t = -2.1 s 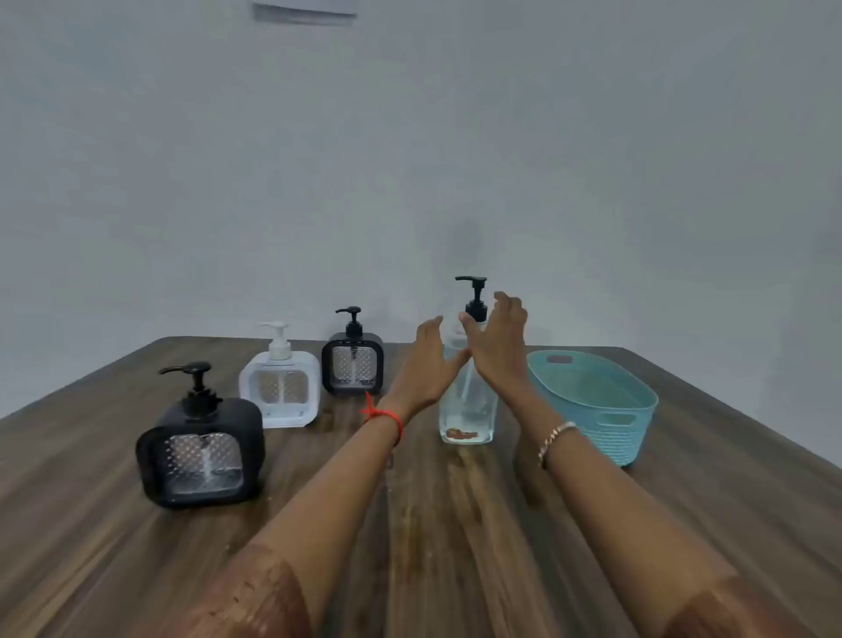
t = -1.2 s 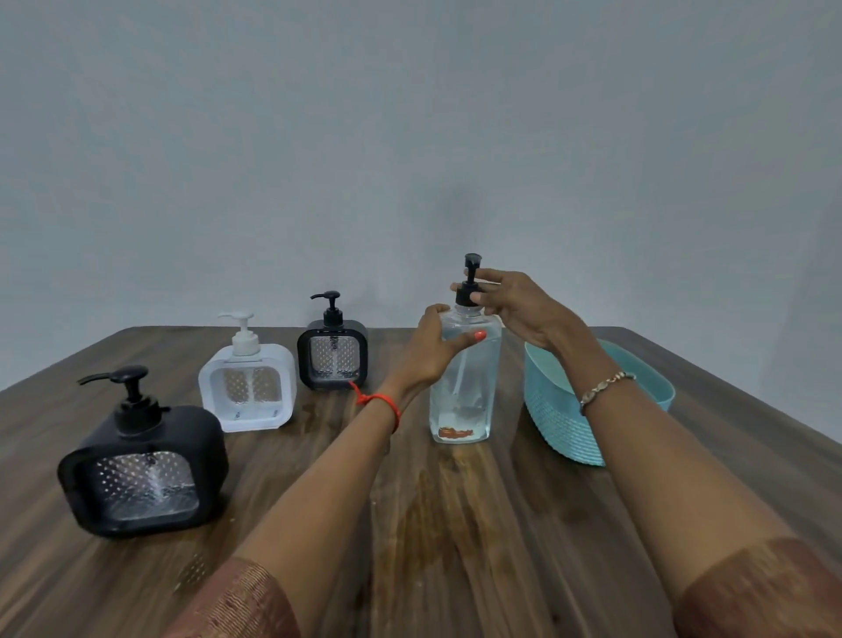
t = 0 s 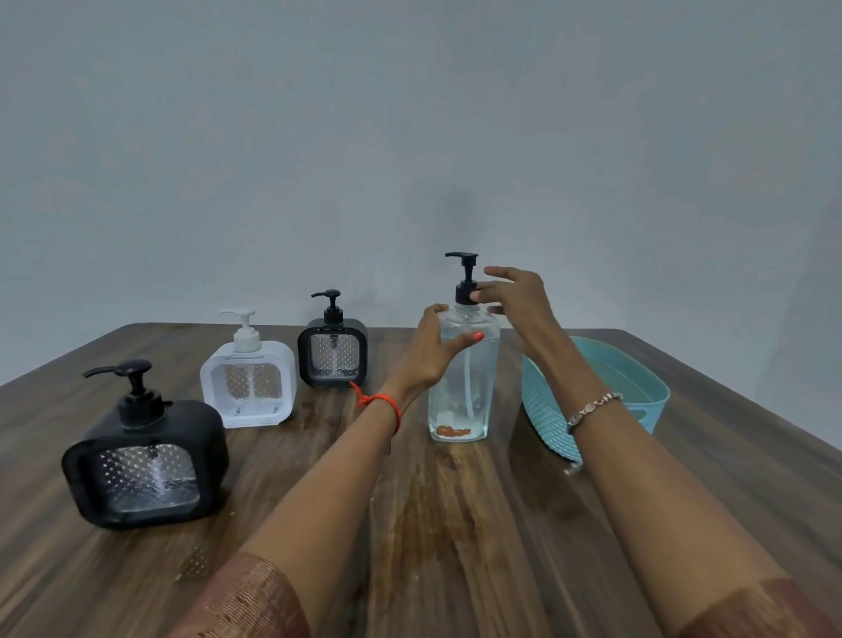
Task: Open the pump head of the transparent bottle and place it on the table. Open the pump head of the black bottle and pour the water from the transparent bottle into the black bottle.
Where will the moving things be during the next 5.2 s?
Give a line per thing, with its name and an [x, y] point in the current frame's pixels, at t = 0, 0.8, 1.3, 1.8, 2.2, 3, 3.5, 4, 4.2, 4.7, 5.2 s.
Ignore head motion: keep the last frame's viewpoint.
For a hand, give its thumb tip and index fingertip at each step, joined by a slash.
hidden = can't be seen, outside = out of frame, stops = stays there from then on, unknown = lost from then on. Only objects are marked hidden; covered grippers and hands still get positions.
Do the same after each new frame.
black pump head with long tube: [467, 287] [465, 285] [467, 280] [502, 213] [523, 193] [564, 379] [538, 483] [485, 549] stops
black square dispenser bottle: [147, 466] [147, 466] [147, 466] [147, 466] [147, 466] [147, 466] [147, 466] [147, 466] [147, 466] [155, 467] [269, 422]
black pump head with short tube: [139, 399] [139, 399] [139, 399] [139, 399] [139, 399] [139, 399] [139, 399] [139, 399] [139, 399] [139, 399] [254, 357]
left hand: [481, 329]/[452, 307] [476, 331]/[450, 307] [479, 333]/[448, 307] [480, 332]/[449, 306] [480, 333]/[448, 306] [471, 354]/[453, 329] [449, 383]/[409, 356] [399, 385]/[394, 380] [317, 354]/[322, 346] [88, 414]/[61, 371] [260, 416]/[242, 383]
right hand: [472, 297]/[487, 272] [446, 299]/[462, 294] [451, 295]/[463, 290] [484, 224]/[496, 215] [503, 204]/[516, 195] [542, 387]/[529, 334] [556, 500]/[513, 471] [507, 428]/[473, 412] [358, 411]/[346, 405] [144, 457]/[186, 400] [242, 398]/[274, 357]

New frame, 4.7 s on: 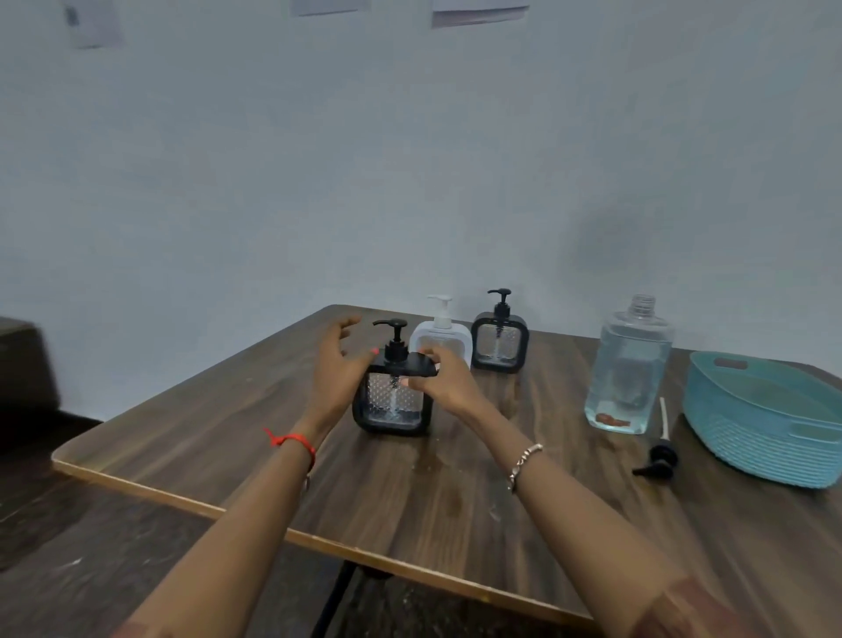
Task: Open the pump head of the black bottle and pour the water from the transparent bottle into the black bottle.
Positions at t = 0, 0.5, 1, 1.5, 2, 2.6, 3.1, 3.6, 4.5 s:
black square dispenser bottle: [395, 395] [473, 377] [551, 399] [553, 412] [544, 401] [545, 402] [546, 397] [542, 397] [509, 386]
black pump head with short tube: [396, 346] [471, 327] [557, 339] [571, 352] [563, 349] [563, 342] [562, 335] [554, 335] [609, 333]
left hand: [376, 348]/[361, 319] [472, 370]/[461, 345] [553, 390]/[530, 362] [547, 394]/[546, 367] [552, 392]/[537, 363] [540, 388]/[538, 360] [550, 380]/[532, 350] [544, 380]/[528, 351] [514, 369]/[494, 351]
right hand: [402, 382]/[419, 353] [469, 353]/[483, 330] [535, 351]/[558, 363] [565, 367]/[553, 357] [548, 347]/[558, 352] [546, 358]/[544, 355] [550, 345]/[562, 339] [539, 350]/[550, 350] [595, 345]/[604, 318]

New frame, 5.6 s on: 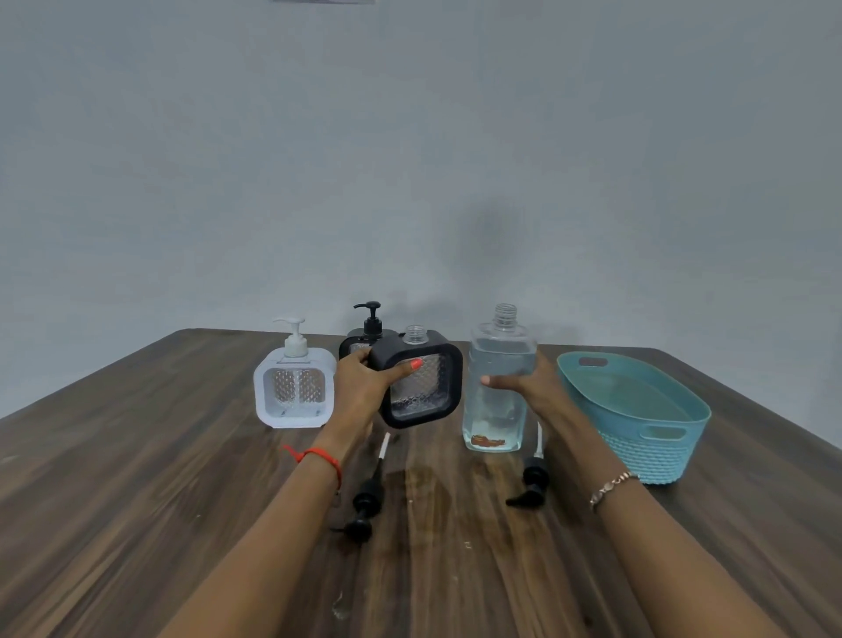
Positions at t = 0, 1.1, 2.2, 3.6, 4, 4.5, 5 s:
tall transparent bottle: [499, 384] [484, 368] [479, 373] [519, 382] [516, 379] stops
black square dispenser bottle: [418, 380] [402, 368] [388, 364] [406, 382] [404, 387] [401, 392] [399, 395]
left hand: [417, 364]/[398, 352] [419, 358]/[378, 335] [423, 353]/[378, 346] [438, 372]/[389, 362] [439, 376]/[389, 367] [438, 379]/[390, 371] [432, 381]/[383, 374]
right hand: [482, 384]/[499, 354] [466, 377]/[489, 310] [474, 386]/[473, 319] [504, 385]/[485, 314] [502, 386]/[482, 317] [501, 387]/[480, 320] [498, 387]/[474, 319]

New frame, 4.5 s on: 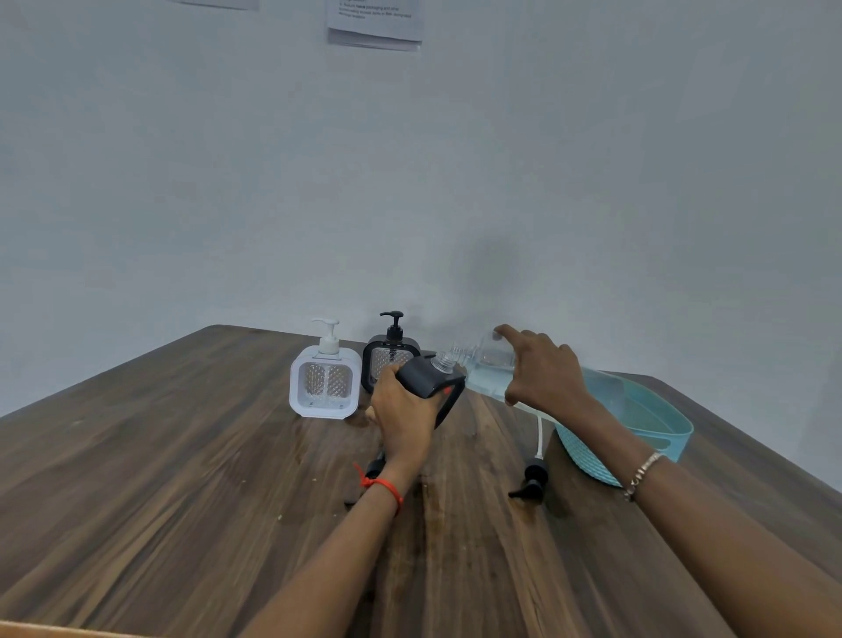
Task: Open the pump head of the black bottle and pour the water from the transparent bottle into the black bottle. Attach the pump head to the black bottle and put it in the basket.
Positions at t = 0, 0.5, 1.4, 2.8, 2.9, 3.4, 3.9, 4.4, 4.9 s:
tall transparent bottle: [526, 378] [524, 378] [520, 376] [512, 395] [507, 388] [489, 392] [489, 410] stops
black square dispenser bottle: [426, 388] [424, 390] [421, 393] [423, 398] [422, 397] [404, 392] [394, 393] [384, 387] [386, 383]
black pump head with short tube: [375, 468] [375, 468] [375, 468] [375, 468] [375, 468] [375, 468] [375, 468] [377, 481] [499, 276]
left hand: [459, 379]/[417, 370] [453, 380]/[411, 372] [448, 385]/[405, 374] [440, 380]/[402, 363] [439, 379]/[401, 365] [411, 375]/[383, 363] [398, 376]/[373, 362] [391, 372]/[363, 358] [395, 367]/[368, 351]
right hand: [511, 391]/[495, 332] [508, 391]/[491, 331] [502, 393]/[486, 331] [479, 385]/[501, 333] [478, 378]/[504, 331] [475, 395]/[491, 356] [480, 363]/[522, 323] [398, 471]/[360, 458] [493, 274]/[489, 273]

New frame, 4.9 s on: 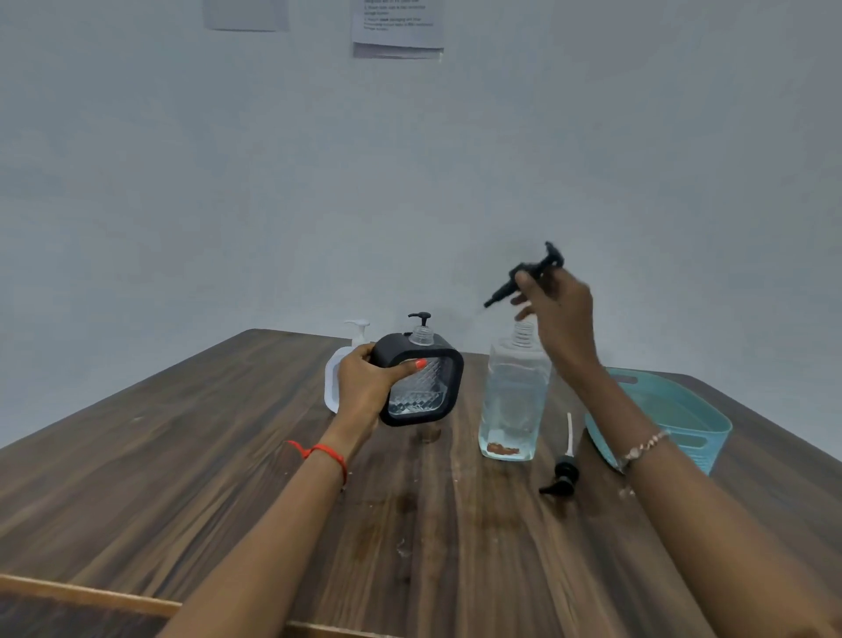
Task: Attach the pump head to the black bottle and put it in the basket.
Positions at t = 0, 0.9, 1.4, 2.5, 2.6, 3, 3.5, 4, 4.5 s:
black square dispenser bottle: [417, 380] [449, 382] [444, 388] [452, 397] [453, 399] [454, 403] [456, 398] [458, 409] [502, 399]
black pump head with short tube: [525, 275] [457, 312] [447, 323] [455, 328] [460, 331] [469, 335] [461, 331] [470, 342] [501, 329]
left hand: [425, 365]/[399, 350] [445, 361]/[433, 340] [441, 365]/[426, 349] [447, 375]/[436, 358] [449, 378]/[437, 359] [461, 379]/[441, 359] [453, 378]/[440, 359] [462, 391]/[444, 366] [491, 375]/[482, 360]
right hand: [519, 274]/[515, 272] [437, 316]/[462, 323] [481, 326]/[476, 313] [440, 345]/[444, 331] [444, 347]/[441, 333] [440, 337]/[448, 341] [454, 346]/[452, 329] [450, 350]/[458, 338] [505, 372]/[524, 338]

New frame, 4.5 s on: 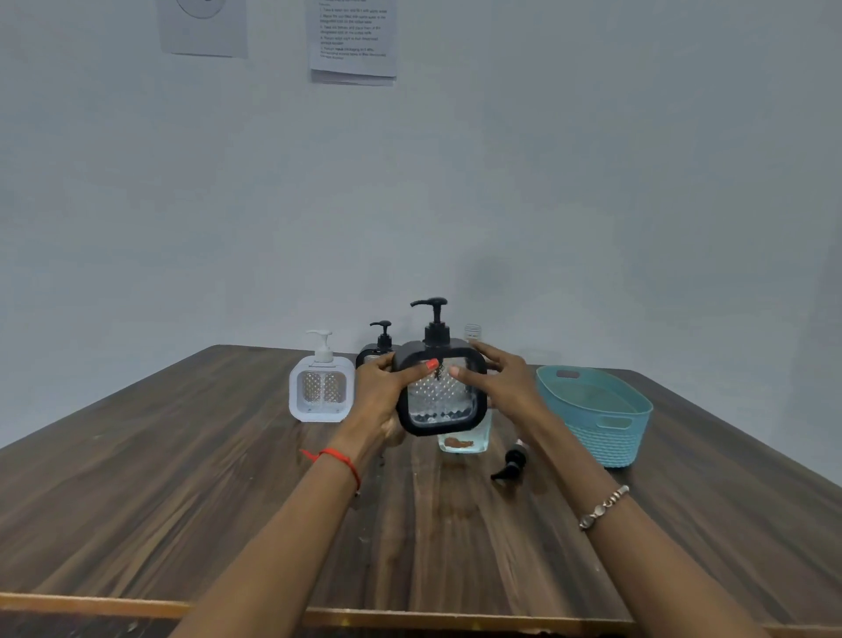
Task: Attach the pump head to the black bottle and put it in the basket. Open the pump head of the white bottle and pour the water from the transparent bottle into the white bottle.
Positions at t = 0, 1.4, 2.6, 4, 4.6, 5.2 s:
black square dispenser bottle: [441, 389] [601, 395] [604, 408] stops
black pump head with short tube: [437, 329] [612, 364] [601, 382] stops
white square dispenser bottle: [321, 388] [321, 388] [321, 388] [338, 375] [378, 386] [373, 395]
white pump head: [322, 350] [322, 350] [322, 350] [341, 331] [380, 332] [374, 336]
left hand: [437, 372]/[429, 359] [593, 392]/[585, 376] [504, 299]/[499, 297] [327, 354]/[323, 350] [367, 366]/[365, 351] [357, 374]/[355, 361]
right hand: [449, 368]/[467, 339] [631, 401]/[633, 400] [514, 290]/[503, 282] [349, 354]/[349, 347] [364, 345]/[389, 351] [352, 353]/[380, 351]

